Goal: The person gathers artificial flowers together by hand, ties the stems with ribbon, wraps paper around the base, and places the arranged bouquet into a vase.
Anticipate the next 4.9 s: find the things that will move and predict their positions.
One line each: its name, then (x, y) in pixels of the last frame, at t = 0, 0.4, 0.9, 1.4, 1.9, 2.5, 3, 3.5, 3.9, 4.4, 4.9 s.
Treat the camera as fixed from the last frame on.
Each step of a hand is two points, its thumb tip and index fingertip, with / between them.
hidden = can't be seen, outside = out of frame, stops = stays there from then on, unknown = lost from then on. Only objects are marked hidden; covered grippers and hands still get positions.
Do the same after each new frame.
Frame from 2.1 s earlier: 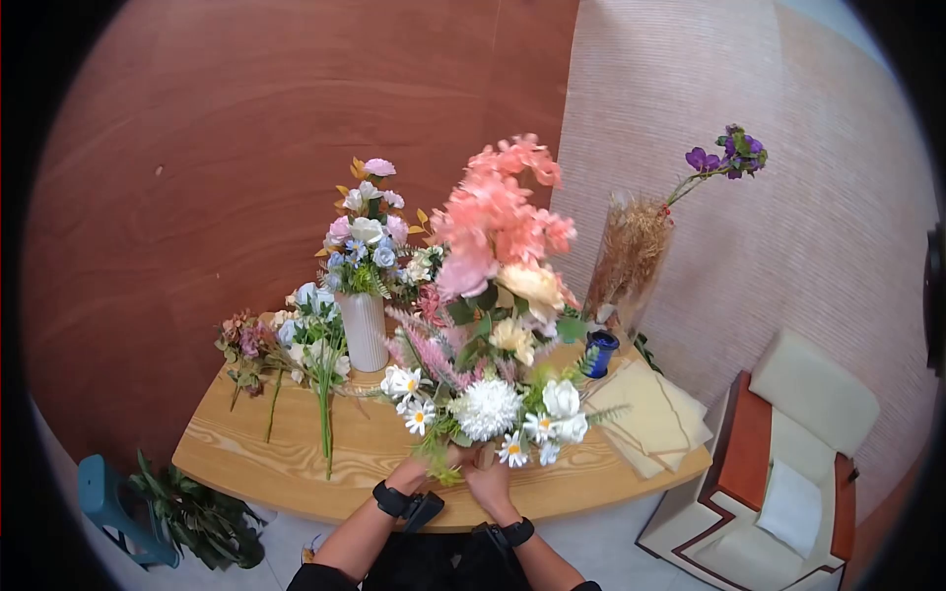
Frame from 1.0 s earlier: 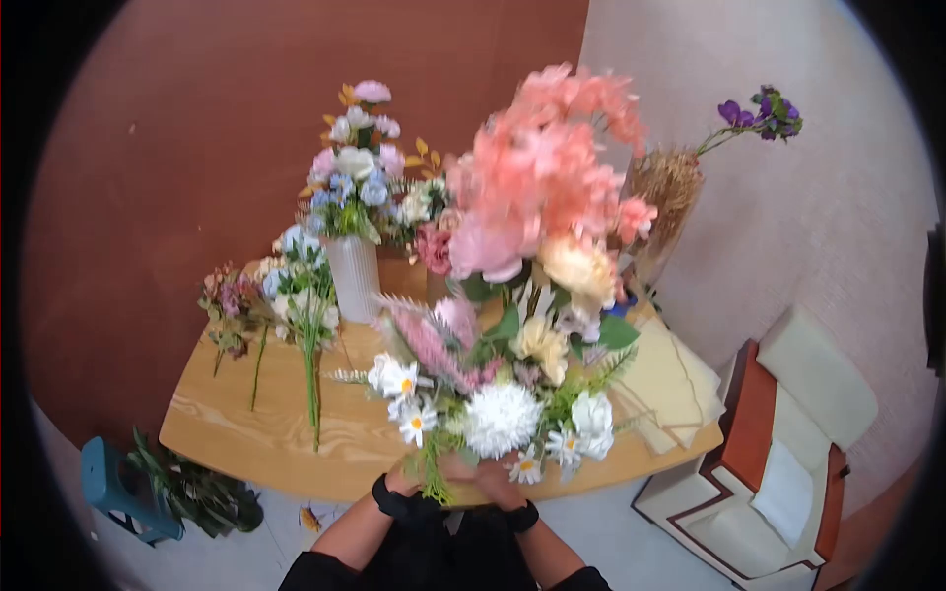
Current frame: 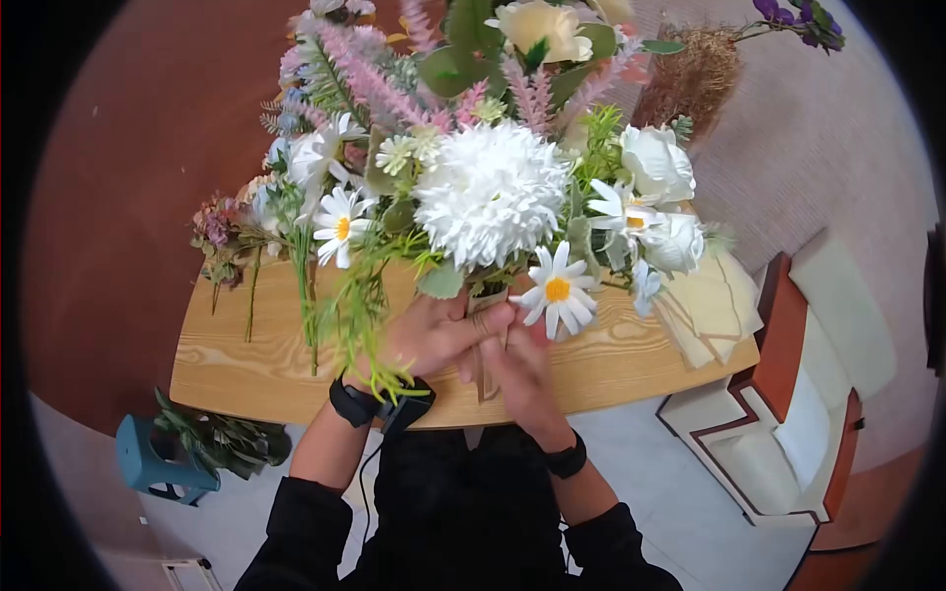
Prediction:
artificial flower bouquet with paper-wrapped stems: (495, 163) (498, 186) (552, 218) (582, 255) (528, 176) (492, 198) (531, 186) (500, 168) (487, 196) (519, 188) (526, 180)
piece of thin blue ribbon: hidden hidden hidden (620, 237) hidden hidden hidden hidden (539, 347) (502, 382) (543, 363)
left hand: (514, 319)/(508, 302) (512, 353)/(517, 329) (556, 243)/(563, 232) (599, 228)/(604, 226) (626, 179)/(624, 187) (481, 386)/(480, 358) (477, 385)/(480, 349) (491, 346)/(489, 321) (451, 346)/(457, 326) (464, 324)/(473, 306) (460, 329)/(451, 327)
right hand: (479, 342)/(472, 311) (505, 363)/(514, 329) (597, 319)/(590, 306) (583, 312)/(579, 309) (562, 328)/(562, 288) (500, 366)/(504, 317) (505, 361)/(495, 349) (506, 347)/(493, 334) (496, 333)/(501, 298) (523, 319)/(509, 304) (525, 325)/(519, 309)

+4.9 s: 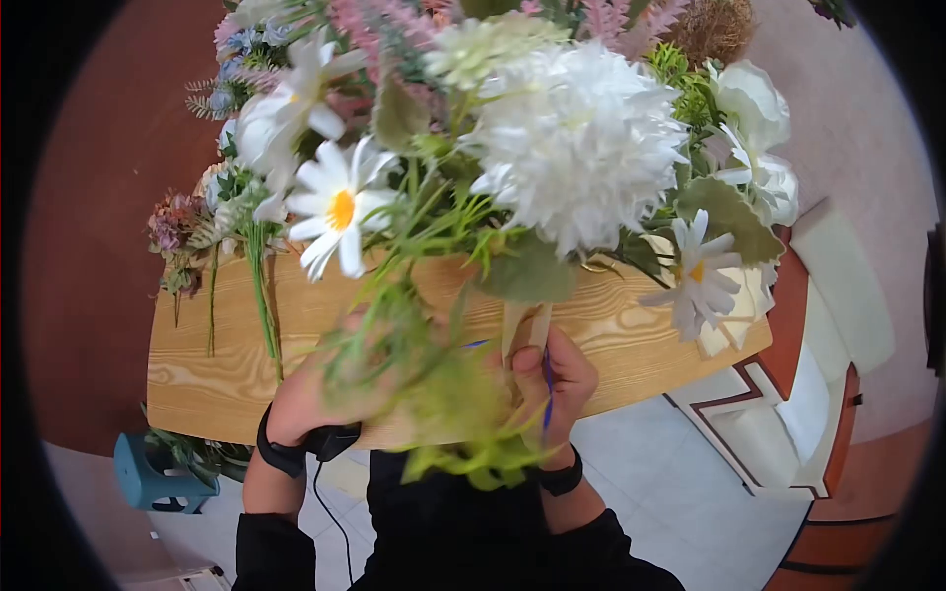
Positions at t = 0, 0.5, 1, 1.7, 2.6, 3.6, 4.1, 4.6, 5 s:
artificial flower bouquet with paper-wrapped stems: (517, 140) (453, 176) (474, 160) (446, 184) (468, 164) (525, 194) (541, 197) (445, 228) (461, 253)
piece of thin blue ribbon: (544, 369) (537, 385) (535, 353) hidden (536, 395) (511, 373) (502, 427) (595, 445) (522, 417)
left hand: (437, 348)/(426, 343) (459, 340)/(469, 321) (440, 349)/(451, 320) (560, 394)/(555, 374) (398, 394)/(428, 382) (439, 358)/(439, 351) (492, 466)/(485, 470) (563, 443)/(570, 436) (409, 384)/(423, 385)
right hand: (523, 344)/(513, 315) (505, 357)/(501, 317) (502, 351)/(494, 325) (480, 378)/(491, 367) (518, 413)/(492, 430) (525, 369)/(512, 378) (536, 396)/(526, 403) (519, 422)/(521, 422) (502, 438)/(498, 407)

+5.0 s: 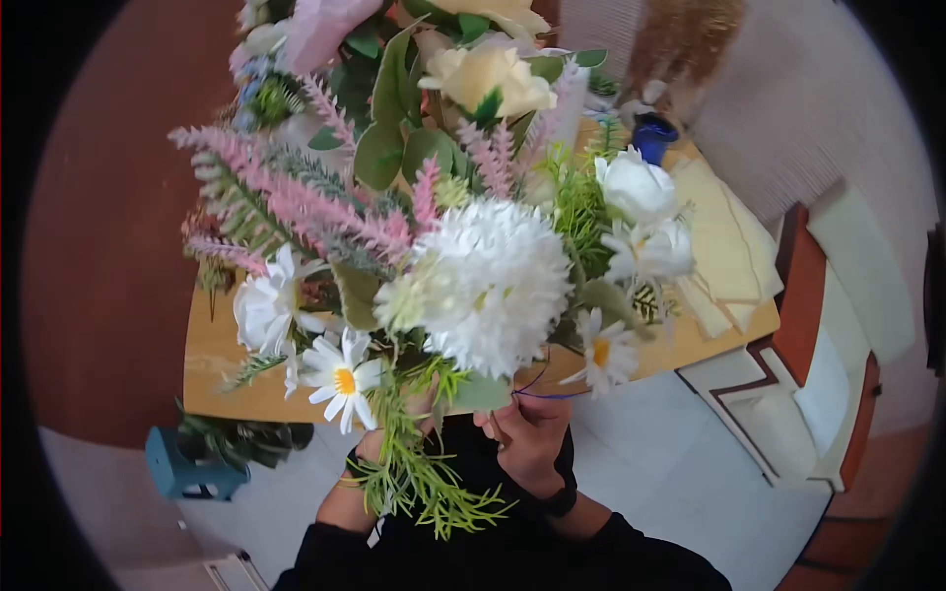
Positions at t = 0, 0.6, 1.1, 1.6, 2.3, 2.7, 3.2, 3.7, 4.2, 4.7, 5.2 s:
artificial flower bouquet with paper-wrapped stems: (458, 244) (427, 273) (527, 235) (482, 276) (506, 289) (500, 284) (487, 296) (440, 297) (441, 306) (439, 294) (435, 280)
piece of thin blue ribbon: (525, 392) (509, 392) (504, 419) (499, 451) (492, 446) (495, 435) (491, 434) (478, 431) (455, 446) (446, 429) (442, 424)
left hand: (423, 361)/(435, 363) (403, 440)/(419, 433) (464, 370)/(472, 364) (435, 441)/(444, 430) (455, 457)/(462, 444) (469, 444)/(477, 432) (471, 431)/(471, 440) (453, 430)/(456, 424) (437, 436)/(438, 426) (430, 435)/(443, 418) (437, 417)/(435, 409)
right hand: (495, 404)/(494, 377) (488, 396)/(482, 397) (532, 383)/(512, 400) (514, 436)/(495, 444) (506, 435)/(488, 436) (506, 426)/(487, 427) (501, 427)/(488, 446) (469, 427)/(460, 430) (463, 444)/(469, 443) (436, 434)/(448, 432) (441, 420)/(430, 402)

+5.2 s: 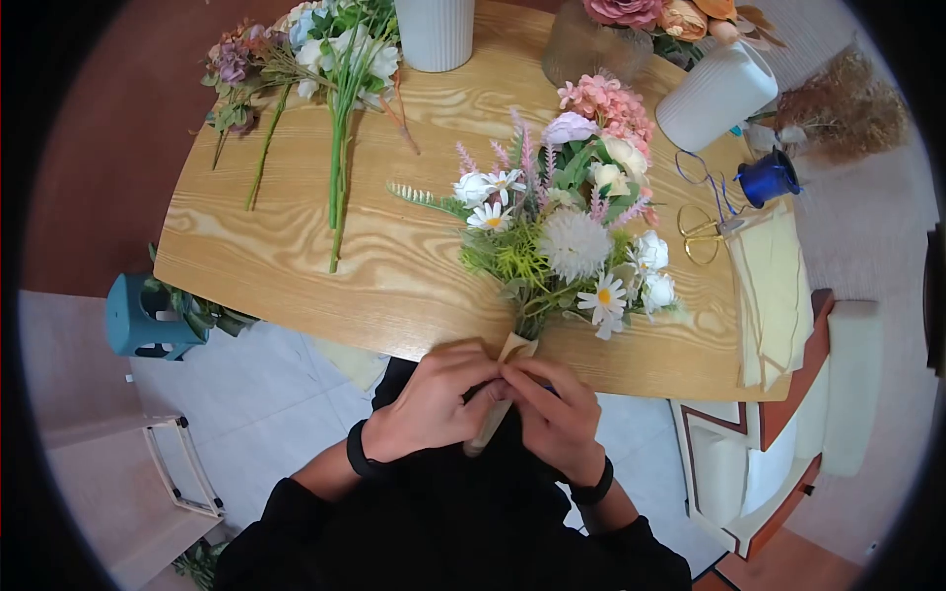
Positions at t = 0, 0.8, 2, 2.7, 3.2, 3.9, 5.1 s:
artificial flower bouquet with paper-wrapped stems: (562, 222) (570, 235) (577, 242) (587, 237) (582, 245) stops
piece of thin blue ribbon: (508, 400) (501, 387) (517, 415) (536, 415) (532, 416) (520, 403) (528, 405)
left hand: (502, 388)/(504, 379) (489, 410)/(498, 403) (502, 405)/(513, 403) (510, 412)/(521, 420) (514, 402)/(526, 411) (495, 409)/(499, 387) (524, 410)/(523, 409)
right hand: (507, 394)/(508, 374) (508, 398)/(509, 395) (523, 402)/(526, 396) (568, 408)/(556, 413) (572, 404)/(553, 425) (577, 394)/(557, 410) (568, 402)/(548, 412)

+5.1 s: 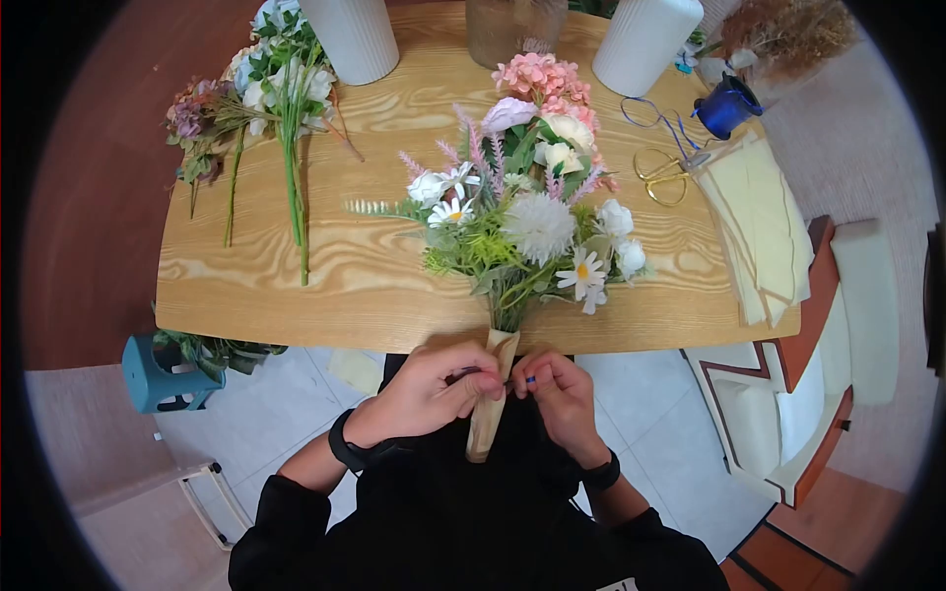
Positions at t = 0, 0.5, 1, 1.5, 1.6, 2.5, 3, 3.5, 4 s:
piece of thin blue ribbon: (500, 377) (529, 380) (512, 379) (515, 378) (518, 379) (483, 369) (472, 369) (476, 356) (484, 386)
left hand: (493, 381)/(493, 381) (496, 379)/(498, 372) (495, 390)/(498, 380) (487, 387)/(496, 380) (492, 387)/(500, 377) (486, 381)/(480, 376) (479, 403)/(480, 390) (478, 404)/(485, 380) (469, 394)/(474, 382)
right hand: (541, 367)/(526, 382) (548, 361)/(538, 385) (542, 381)/(537, 401) (545, 385)/(533, 402) (545, 391)/(533, 402) (500, 385)/(499, 375) stops

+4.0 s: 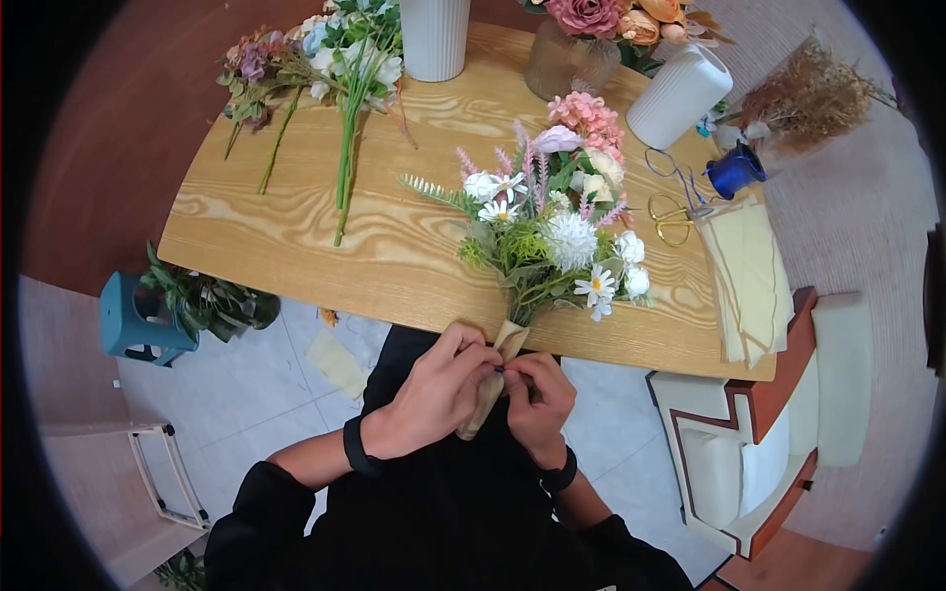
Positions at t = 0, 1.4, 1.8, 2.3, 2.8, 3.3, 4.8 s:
piece of thin blue ribbon: (500, 368) (496, 366) (501, 338) (479, 352) (479, 342) (486, 335) (473, 353)
left hand: (486, 372)/(495, 360) (492, 374)/(493, 364) (484, 384)/(495, 357) (464, 364)/(475, 354) (469, 363)/(471, 354) (476, 370)/(482, 356) (460, 368)/(467, 357)
right hand: (511, 368)/(513, 367) (508, 366)/(510, 359) (502, 361)/(503, 356) (491, 361)/(494, 357) stops

